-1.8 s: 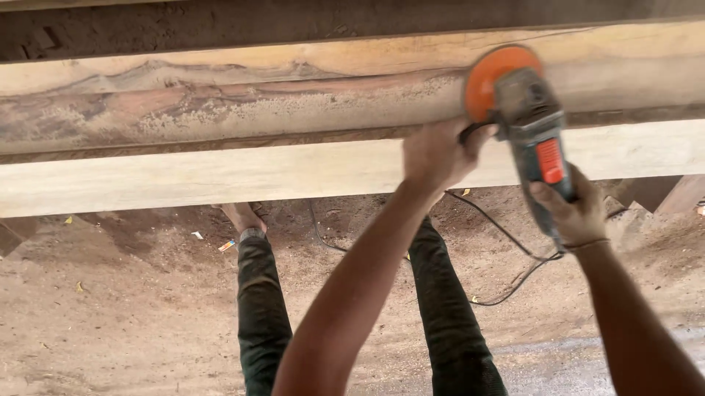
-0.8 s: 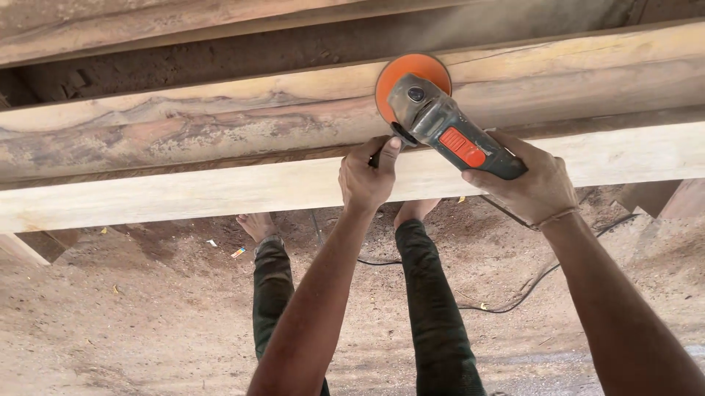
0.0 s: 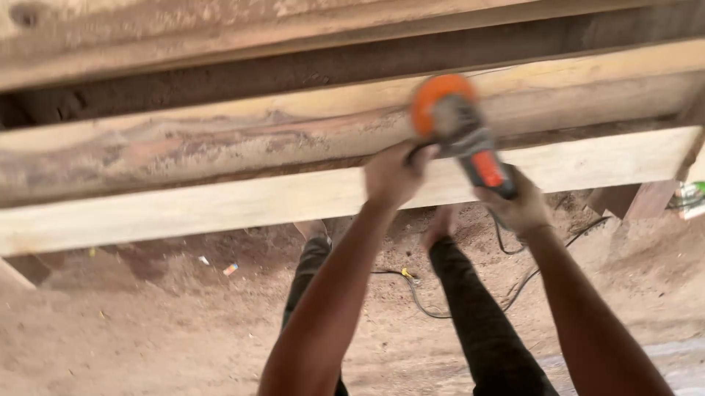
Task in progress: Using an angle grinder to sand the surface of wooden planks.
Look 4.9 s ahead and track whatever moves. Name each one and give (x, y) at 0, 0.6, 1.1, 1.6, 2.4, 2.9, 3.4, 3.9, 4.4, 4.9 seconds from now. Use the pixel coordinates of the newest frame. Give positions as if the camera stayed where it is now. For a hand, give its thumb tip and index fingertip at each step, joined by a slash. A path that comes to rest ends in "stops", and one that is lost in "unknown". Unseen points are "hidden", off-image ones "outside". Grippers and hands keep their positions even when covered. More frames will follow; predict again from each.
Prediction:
angle grinder with orange sanding disc: (470, 142) (488, 139) (648, 134) (406, 129) (685, 90) (563, 105) (669, 81) (667, 117) (583, 106) (603, 95)
left hand: (434, 149)/(429, 149) (448, 151)/(441, 151) (607, 134)/(586, 140) (376, 150)/(376, 158) (653, 90)/(616, 104) (549, 98)/(529, 95) (671, 61)/(639, 58) (681, 94)/(650, 84) (587, 86)/(554, 90) (605, 76)/(576, 75)
right hand: (476, 191)/(493, 172) (509, 189)/(529, 154) (630, 194)/(649, 174) (456, 168)/(465, 128) (679, 154)/(704, 128) (558, 166)/(567, 148) (629, 140)/(631, 133) (623, 161)/(620, 156) (549, 156)/(552, 151) (559, 149)/(558, 144)

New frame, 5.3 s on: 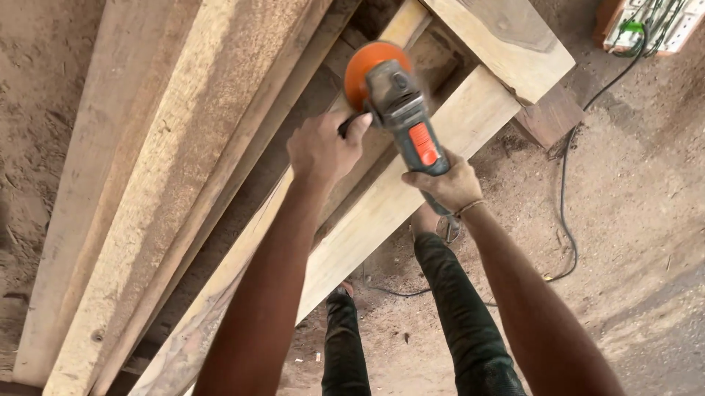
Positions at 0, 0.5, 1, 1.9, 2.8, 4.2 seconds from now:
angle grinder with orange sanding disc: (405, 114) (320, 198) (244, 137) (327, 43) (318, 103) (336, 110)
left hand: (367, 119)/(355, 128) (289, 212)/(282, 220) (210, 153)/(216, 160) (285, 51)/(280, 60) (278, 115)/(275, 116) (300, 120)/(297, 129)
right hand: (410, 176)/(429, 156) (343, 247)/(357, 222) (278, 194)/(301, 169) (350, 116)/(373, 99) (339, 166)/(357, 143) (358, 172)/(368, 157)

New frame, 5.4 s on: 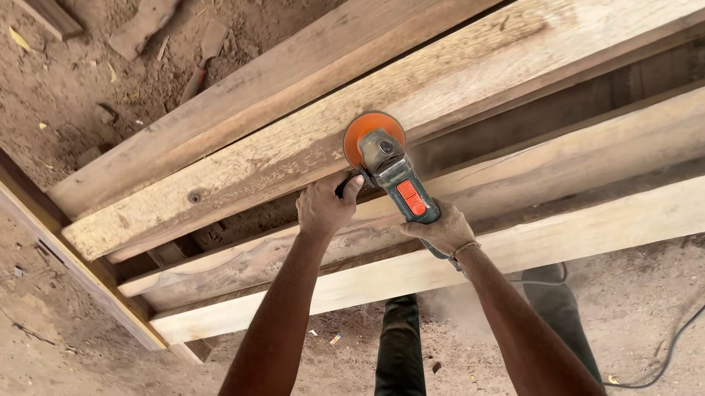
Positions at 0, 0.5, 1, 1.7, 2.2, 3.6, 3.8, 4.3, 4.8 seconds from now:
angle grinder with orange sanding disc: (393, 174) (326, 205) (361, 171) (422, 145) (350, 138) outside outside outside outside
left hand: (363, 177)/(352, 187) (291, 212)/(294, 216) (334, 192)/(336, 192) (393, 166)/(391, 176) (331, 162)/(335, 168) outside (675, 2)/(634, 25) outside outside
right hand: (401, 231)/(418, 217) (340, 255)/(358, 236) (395, 219)/(414, 195) (457, 198)/(468, 160) (387, 185)/(395, 145) outside outside outside outside

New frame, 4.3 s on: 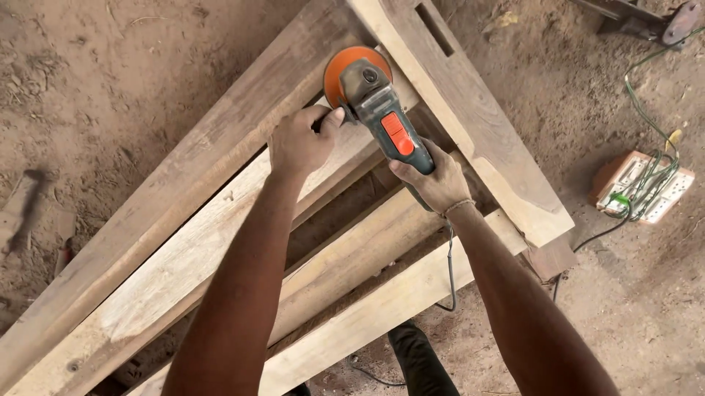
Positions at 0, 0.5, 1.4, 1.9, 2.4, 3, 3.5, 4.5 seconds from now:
angle grinder with orange sanding disc: (378, 107) (374, 102) (353, 105) (277, 190) (224, 267) (255, 267) (178, 368) outside
left hand: (343, 109)/(331, 120) (336, 106)/(321, 113) (310, 107)/(299, 119) (241, 203)/(239, 216) (200, 289)/(207, 289) (219, 290)/(221, 292) outside outside
right hand: (389, 168)/(412, 144) (389, 170)/(403, 159) (367, 165)/(380, 157) (298, 239)/(313, 222) (260, 301)/(271, 265) (283, 305)/(296, 287) outside/(231, 379) outside

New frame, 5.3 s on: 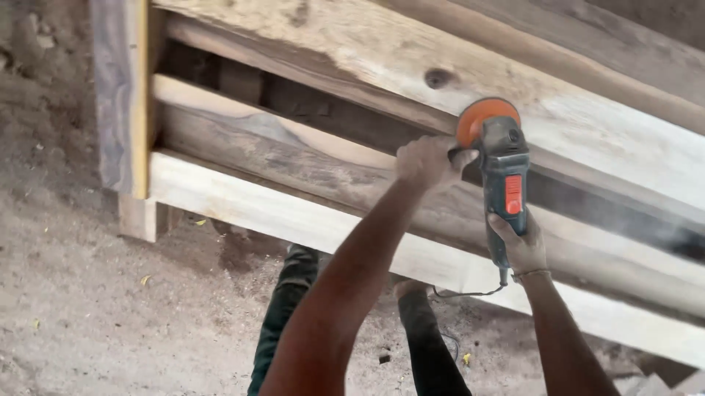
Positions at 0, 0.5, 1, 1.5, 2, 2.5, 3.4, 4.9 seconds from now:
angle grinder with orange sanding disc: (504, 165) (346, 82) (320, 56) (329, 15) (325, 32) (362, 33) (395, 86) (372, 105)
left hand: (478, 161)/(459, 162) (305, 87)/(305, 98) (280, 62)/(284, 77) (287, 27)/(292, 44) (284, 46)/(288, 57) (320, 45)/(321, 54) (350, 84)/(352, 90) (336, 116)/(335, 119)
right hand: (494, 220)/(500, 217) (370, 143)/(392, 122) (345, 115)/(367, 85) (356, 84)/(377, 57) (356, 93)/(377, 61) (382, 95)/(404, 69) (406, 142)/(422, 128) (388, 160)/(407, 132)

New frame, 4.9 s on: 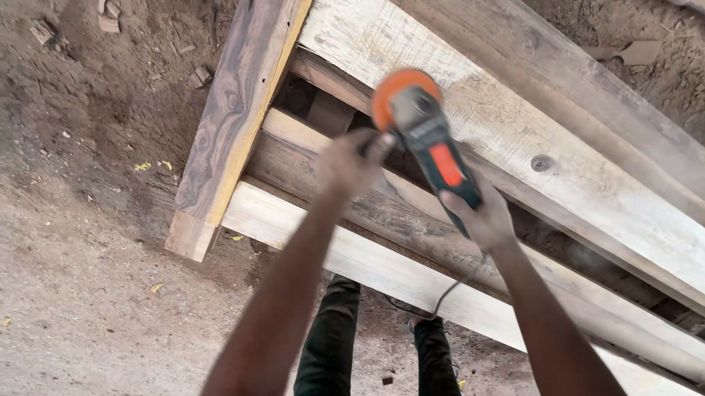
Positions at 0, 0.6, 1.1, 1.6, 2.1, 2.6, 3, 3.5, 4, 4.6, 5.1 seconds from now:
angle grinder with orange sanding disc: (426, 135) (437, 150) (415, 53) (542, 150) (455, 120) (423, 103) (480, 141) (477, 170) (490, 144) (561, 186) (526, 184)
left hand: (389, 143)/(380, 143) (401, 145)/(393, 151) (374, 52)/(361, 61) (512, 146)/(491, 146) (418, 115)/(407, 118) (387, 99)/(372, 106) (450, 134)/(431, 140) (455, 158)/(438, 157) (455, 139)/(435, 142) (536, 175)/(517, 179) (525, 166)/(494, 165)
right hand: (440, 198)/(455, 167) (447, 208)/(462, 185) (431, 131)/(455, 103) (548, 212)/(562, 189) (459, 185)/(480, 157) (439, 170)/(463, 142) (487, 204)/(504, 182) (474, 225)/(482, 210) (499, 203)/(514, 183) (554, 244)/(567, 227) (507, 231)/(493, 218)

